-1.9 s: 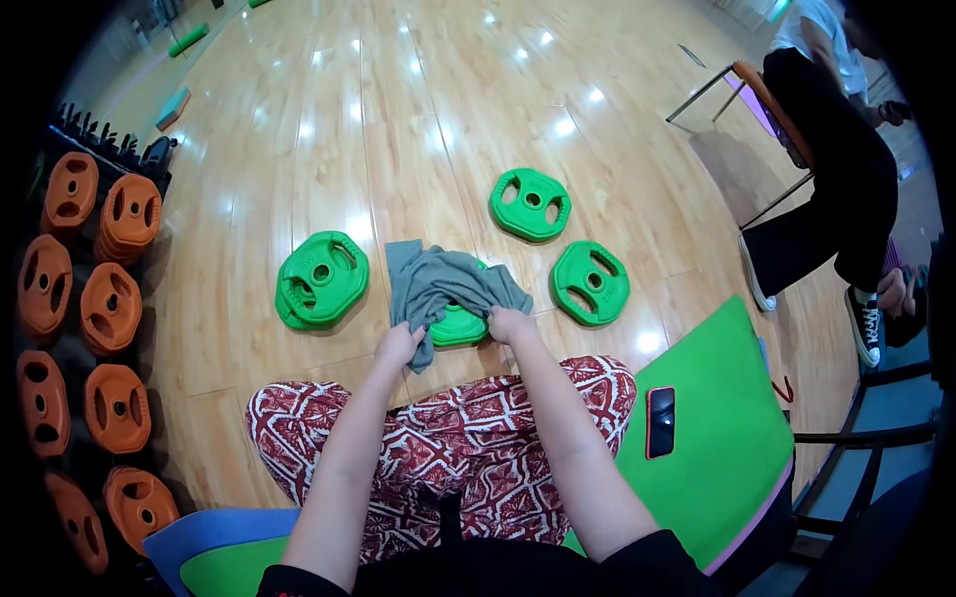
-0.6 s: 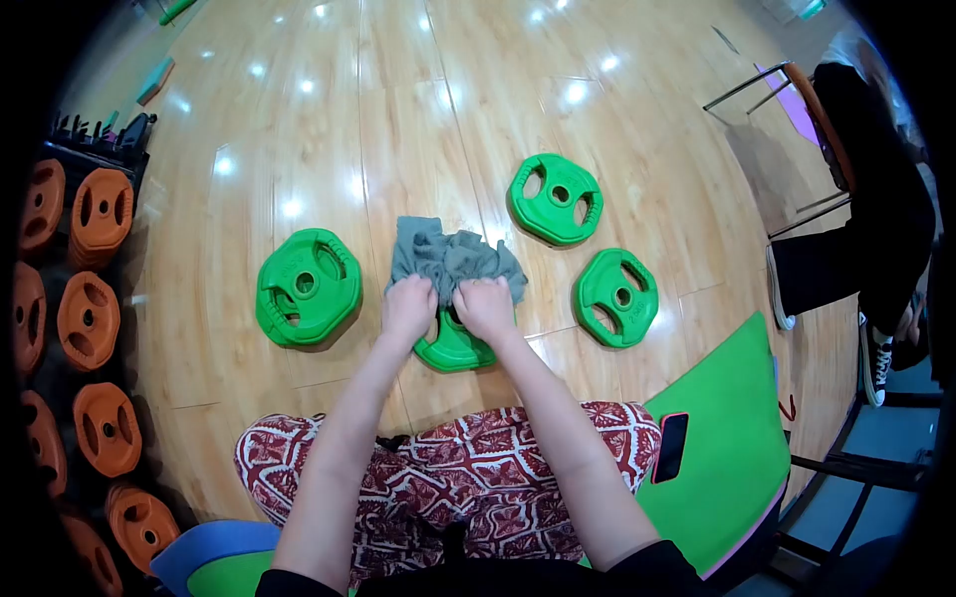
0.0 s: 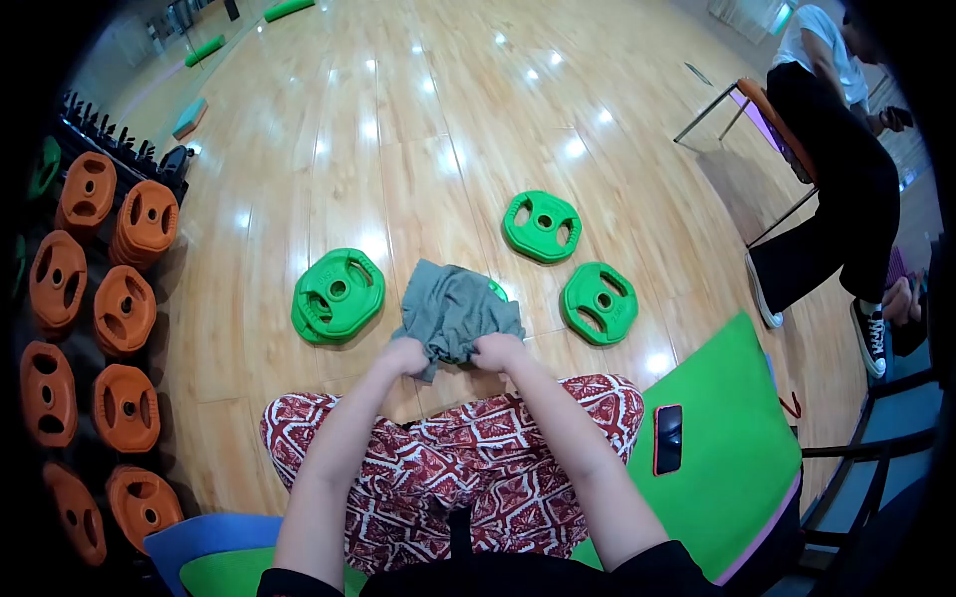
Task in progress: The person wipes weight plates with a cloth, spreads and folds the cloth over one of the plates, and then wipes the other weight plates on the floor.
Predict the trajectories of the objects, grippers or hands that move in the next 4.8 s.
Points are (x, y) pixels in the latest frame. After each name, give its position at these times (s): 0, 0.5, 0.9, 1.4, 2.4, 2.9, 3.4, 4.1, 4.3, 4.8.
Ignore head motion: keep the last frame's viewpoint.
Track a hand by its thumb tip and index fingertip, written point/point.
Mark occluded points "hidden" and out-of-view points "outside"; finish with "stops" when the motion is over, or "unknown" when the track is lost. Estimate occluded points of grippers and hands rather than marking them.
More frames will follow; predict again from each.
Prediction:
grey-green cloth: (454, 312) (446, 223) (442, 231) stops
green weight plate: (494, 293) (494, 293) (461, 310) (462, 309) (454, 287) (453, 288) (459, 321) (456, 318) (458, 323) (455, 304)
left hand: (423, 362)/(417, 364) (398, 226)/(399, 222) (434, 358)/(427, 331) (443, 362)/(439, 341) (430, 298)/(422, 297) (425, 289)/(418, 279) (429, 325)/(419, 322) (447, 335)/(435, 290) (444, 384)/(441, 315) (441, 365)/(444, 295)
right hand: (475, 352)/(481, 353) (512, 229)/(513, 221) (502, 349)/(506, 315) (496, 358)/(492, 321) (486, 291)/(492, 276) (492, 289)/(500, 279) (495, 316)/(506, 315) (489, 324)/(499, 276) (482, 384)/(475, 315) unknown

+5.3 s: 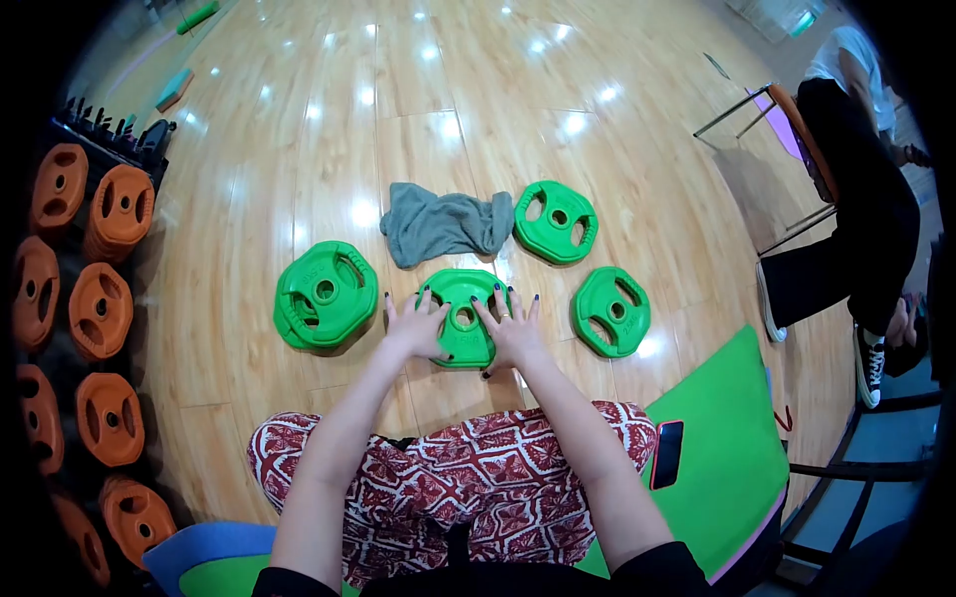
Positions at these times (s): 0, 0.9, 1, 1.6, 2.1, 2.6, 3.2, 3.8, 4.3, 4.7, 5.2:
grey-green cloth: (445, 224) (477, 268) (471, 291) (472, 294) (462, 316) (465, 246) (456, 297) (455, 282) (462, 294) stops
green weight plate: (463, 316) (483, 343) (483, 343) (483, 343) (483, 343) (483, 343) hidden hidden hidden hidden hidden
left hand: (440, 361)/(443, 300) (460, 351)/(470, 340) (450, 375)/(463, 367) (446, 368)/(463, 361) (439, 312)/(439, 302) (386, 266)/(377, 256) (405, 366)/(411, 353) (457, 280)/(450, 252) (460, 341)/(458, 311) (456, 358)/(454, 327) (458, 302)/(458, 274)
right hand: (491, 374)/(479, 300) (477, 320)/(490, 323) (478, 345)/(491, 339) (494, 354)/(485, 331) (508, 329)/(519, 314) (549, 268)/(561, 253) (528, 367)/(522, 338) (470, 281)/(483, 256) (468, 337)/(472, 307) (465, 355)/(473, 325) (466, 297)/(475, 269)

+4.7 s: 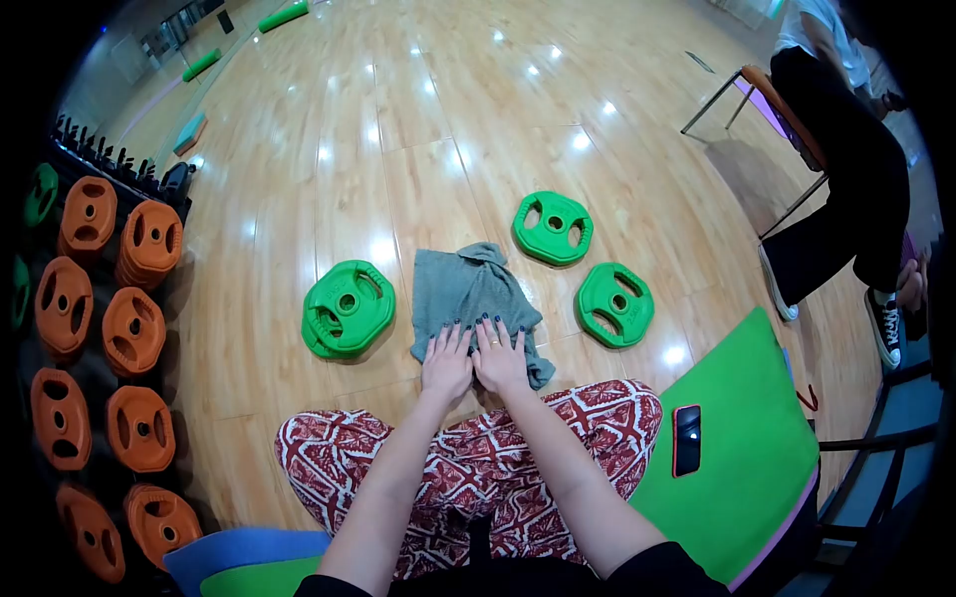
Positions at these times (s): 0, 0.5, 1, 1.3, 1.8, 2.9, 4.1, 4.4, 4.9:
left hand: (469, 356)/(466, 329) (468, 306)/(466, 281) (473, 336)/(470, 311) (472, 334)/(467, 309) (477, 296)/(471, 272) (477, 333)/(472, 306) (474, 371)/(471, 342) (473, 356)/(472, 328) (476, 345)/(473, 317)
right hand: (477, 352)/(483, 325) (475, 300)/(481, 275) (479, 330)/(485, 306) (480, 330)/(498, 305) (486, 300)/(503, 277) (487, 327)/(507, 300) (473, 361)/(483, 334) unknown

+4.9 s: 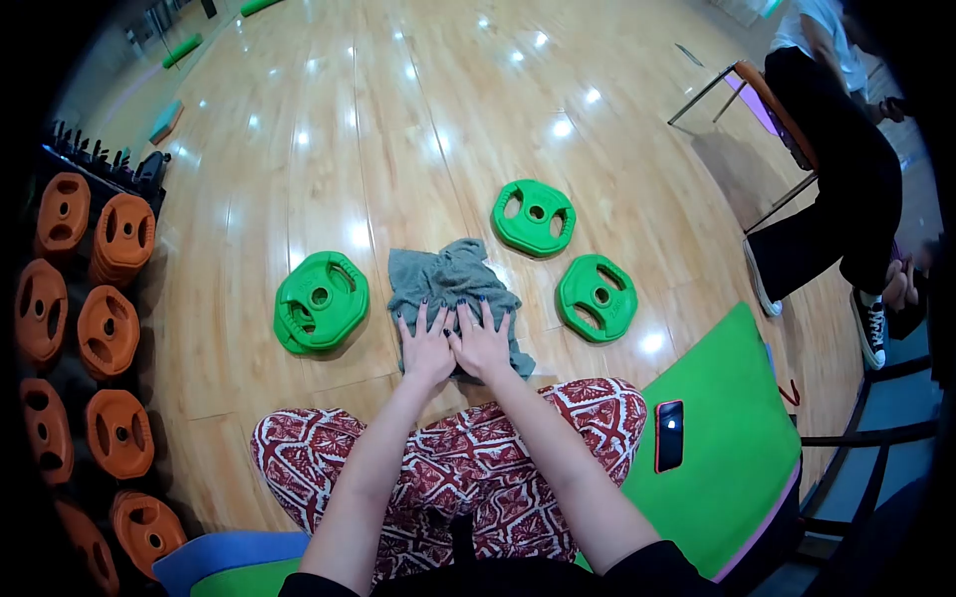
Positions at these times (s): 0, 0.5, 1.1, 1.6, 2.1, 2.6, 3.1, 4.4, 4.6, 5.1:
left hand: (453, 340)/(451, 310) (450, 376)/(441, 347) (452, 371)/(440, 345) (450, 361)/(437, 331) (450, 380)/(434, 348) (445, 354)/(420, 325) (451, 379)/(432, 348) (447, 374)/(442, 344) (447, 374)/(438, 344) (450, 364)/(423, 330)

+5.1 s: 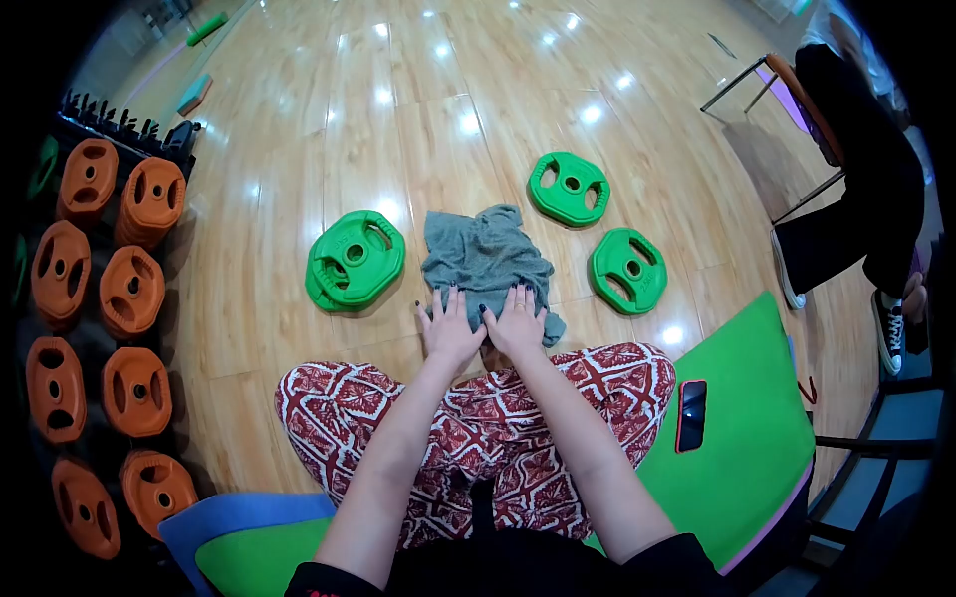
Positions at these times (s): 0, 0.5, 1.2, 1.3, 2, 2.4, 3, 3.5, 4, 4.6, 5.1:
grey-green cloth: (485, 267) (488, 271) (487, 269) (489, 268) (487, 270) (486, 264) (487, 269) (486, 259) (487, 261) (490, 264) (465, 246)
left hand: (483, 324)/(458, 291) (486, 351)/(478, 315) (470, 328)/(454, 293) (482, 340)/(472, 304) (478, 323)/(448, 290) (472, 278)/(445, 251) (479, 319)/(453, 295) (474, 279)/(449, 252) (469, 283)/(447, 257) (455, 300)/(456, 295) (455, 291)/(441, 255)
right hand: (486, 310)/(516, 287) (483, 337)/(497, 311) (516, 328)/(533, 290) (505, 337)/(514, 294) (501, 323)/(526, 290) (501, 276)/(531, 253) (503, 304)/(531, 284) (506, 263)/(524, 238) (512, 273)/(529, 250) (522, 307)/(534, 280) (476, 273)/(461, 249)

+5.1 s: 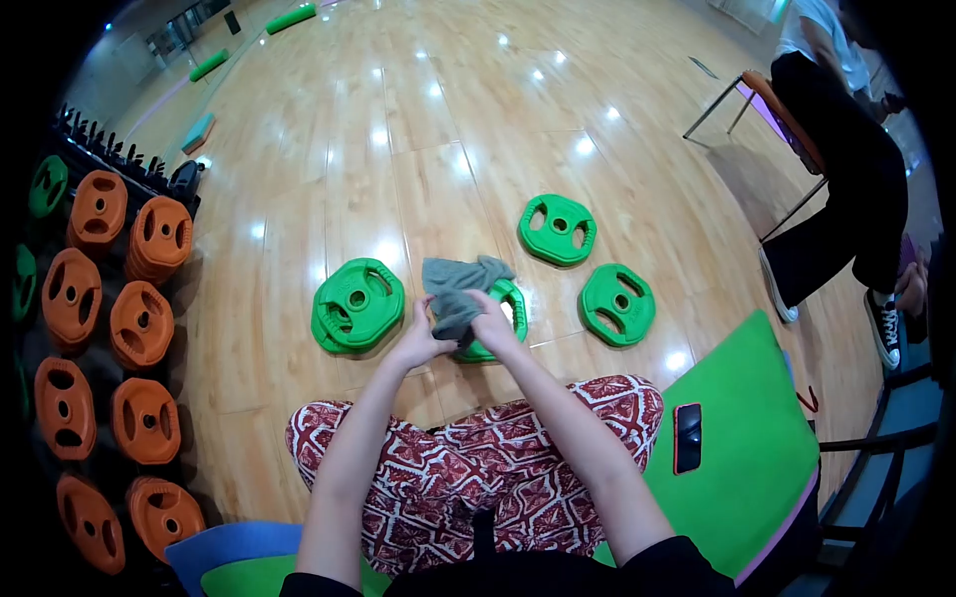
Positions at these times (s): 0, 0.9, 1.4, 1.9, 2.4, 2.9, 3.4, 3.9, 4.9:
grey-green cloth: (459, 291) (401, 327) (412, 336) (411, 334) (411, 331) (410, 328) (406, 319) (427, 294) (439, 316)
green weight plate: (494, 319) (479, 317) (471, 310) (471, 310) (471, 310) (466, 306) (423, 246) (429, 240) (434, 234)
left hand: (451, 333)/(437, 300) (381, 345)/(384, 319) (401, 360)/(403, 338) (396, 350)/(400, 333) (396, 350)/(399, 329) (395, 343)/(398, 323) (390, 332)/(392, 317) (422, 305)/(411, 288) (433, 336)/(422, 309)
right hand: (470, 316)/(455, 294) (511, 324)/(529, 339) (479, 287)/(503, 270) (513, 258)/(532, 235) (522, 287)/(549, 290) (506, 308)/(528, 312) (433, 229)/(442, 223) (432, 220)/(441, 217) (580, 238)/(595, 251)

